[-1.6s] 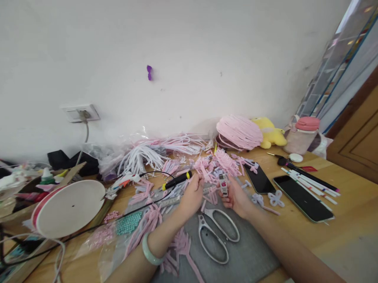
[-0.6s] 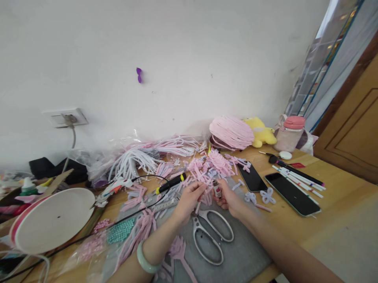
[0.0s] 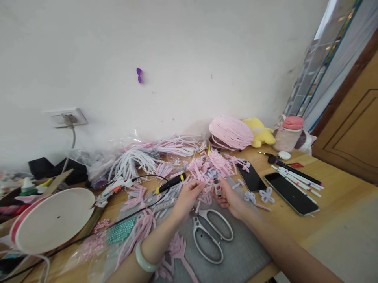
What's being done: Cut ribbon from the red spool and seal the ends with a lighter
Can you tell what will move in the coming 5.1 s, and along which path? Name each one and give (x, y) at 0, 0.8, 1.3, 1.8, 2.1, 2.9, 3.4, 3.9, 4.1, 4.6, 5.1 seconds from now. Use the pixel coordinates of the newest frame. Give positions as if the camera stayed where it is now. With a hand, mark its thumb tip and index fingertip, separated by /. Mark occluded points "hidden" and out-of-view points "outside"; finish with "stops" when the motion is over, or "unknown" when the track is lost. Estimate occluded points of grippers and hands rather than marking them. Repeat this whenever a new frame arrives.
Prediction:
small lighter: (217, 189) (249, 199) (248, 200) (249, 201) (249, 198) (199, 192) (172, 188) (145, 190) (111, 198) (121, 183) hidden
red ribbon spool: (53, 220) (53, 220) (53, 220) (53, 220) (53, 220) (53, 220) (53, 220) (53, 220) (53, 220) (33, 223) (79, 208)
short pink pipe cleaner piece: (206, 185) (240, 191) (238, 191) (240, 191) (235, 188) (143, 188) (142, 190) (99, 197) hidden hidden hidden
left hand: (207, 183)/(202, 193) (240, 191)/(239, 198) (241, 193)/(241, 200) (240, 192)/(238, 199) (234, 187)/(232, 193) (143, 190)/(144, 196) (141, 193)/(144, 198) (102, 194)/(107, 198) (82, 203)/(87, 208) (48, 215)/(51, 214) unknown
right hand: (218, 178)/(212, 192) (249, 187)/(244, 201) (248, 190)/(241, 202) (250, 189)/(242, 201) (252, 189)/(243, 200) (160, 176)/(158, 194) (169, 177)/(165, 194) (140, 176)/(139, 194) (105, 186)/(108, 203) (111, 190)/(119, 188) (130, 182)/(127, 177)

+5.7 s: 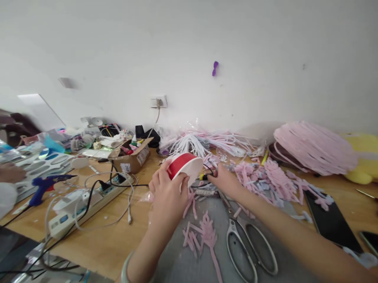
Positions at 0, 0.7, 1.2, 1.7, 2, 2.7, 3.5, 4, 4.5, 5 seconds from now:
small lighter: hidden (219, 196) (214, 184) (234, 170) (228, 176) (226, 175) (222, 175) stops
red ribbon spool: (185, 169) (198, 176) (192, 178) (191, 183) stops
white-handled scissors: (243, 236) (236, 237) (228, 234) stops
short pink pipe cleaner piece: hidden hidden hidden (225, 176) (215, 176) (213, 174) (211, 171) (213, 171) (216, 172) (216, 172)
left hand: (186, 179)/(186, 178) (201, 183)/(201, 183) (198, 191)/(198, 193) (225, 173)/(224, 176) (215, 178)/(217, 180) (207, 177)/(207, 179) (211, 175)/(211, 178) (211, 173)/(212, 177) stops
right hand: (208, 177)/(213, 174) (216, 205)/(216, 193) (208, 191)/(210, 191) (230, 173)/(228, 173) (227, 168)/(223, 178) (216, 168)/(218, 182) (224, 165)/(222, 181) (222, 169)/(222, 180) (221, 168)/(220, 182) (222, 169)/(220, 183)

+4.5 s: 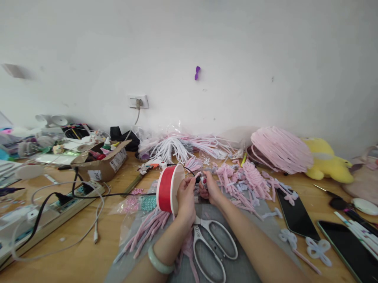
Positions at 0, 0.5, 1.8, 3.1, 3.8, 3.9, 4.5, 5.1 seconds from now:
left hand: (195, 177)/(195, 180) (195, 177)/(195, 180) (196, 176)/(197, 180) (195, 178)/(193, 180) (203, 177)/(196, 184) stops
right hand: (203, 171)/(202, 185) (204, 171)/(202, 186) (208, 168)/(201, 185) (209, 166)/(203, 180) (204, 172)/(203, 183) stops

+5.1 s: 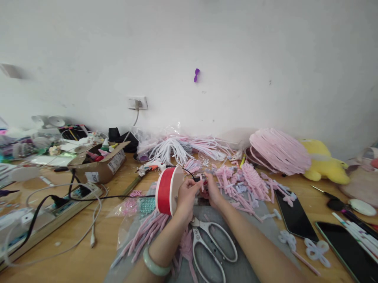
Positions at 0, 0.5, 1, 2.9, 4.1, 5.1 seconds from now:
small lighter: (204, 183) (204, 179) hidden hidden (209, 180) (206, 199)
left hand: (204, 180)/(196, 187) (204, 181)/(197, 188) (202, 179)/(191, 183) (204, 180)/(202, 185) (180, 251)/(183, 258) (205, 231)/(205, 236)

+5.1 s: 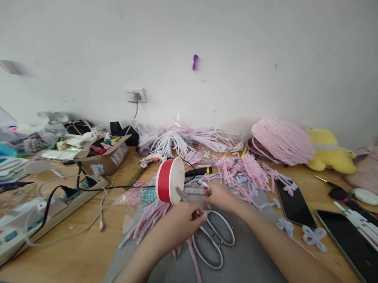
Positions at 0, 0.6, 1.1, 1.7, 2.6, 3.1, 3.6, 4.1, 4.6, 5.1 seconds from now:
small lighter: (206, 189) (210, 176) (209, 177) (209, 177) (209, 176) (210, 176) (195, 173) (194, 174) stops
short pink pipe cleaner piece: (206, 212) (200, 176) (198, 173) (200, 173) (203, 174) (203, 174) (189, 171) (185, 171) (190, 170) (187, 170)
left hand: (203, 218)/(204, 223) (203, 178)/(205, 184) (199, 177)/(202, 178) (201, 177)/(203, 176) (205, 178)/(206, 181) (203, 176)/(205, 180) (191, 173)/(194, 176) (187, 172)/(191, 176) (190, 172)/(195, 178) (187, 172)/(191, 177)
right hand: (207, 199)/(207, 196) (206, 165)/(205, 175) unknown

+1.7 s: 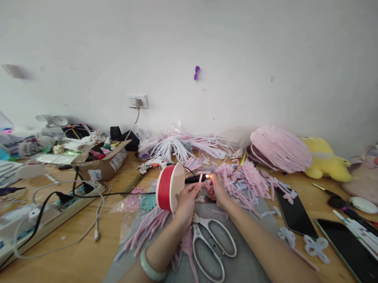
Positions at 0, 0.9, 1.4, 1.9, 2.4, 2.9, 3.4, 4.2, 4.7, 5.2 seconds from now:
small lighter: (209, 184) (210, 183) (210, 183) (195, 180) (195, 181) stops
short pink pipe cleaner piece: (200, 179) (204, 180) (204, 181) (190, 178) (186, 177) (191, 177) (187, 176) stops
left hand: (202, 183)/(203, 183) (206, 185)/(206, 188) (204, 183)/(206, 187) (192, 179)/(195, 183) (188, 179)/(192, 183) (191, 178)/(195, 185) (188, 178)/(192, 184) (187, 179)/(191, 185) stops
right hand: (208, 174)/(209, 186) (210, 175)/(209, 190) (211, 173)/(209, 190) (197, 168)/(194, 184) unknown

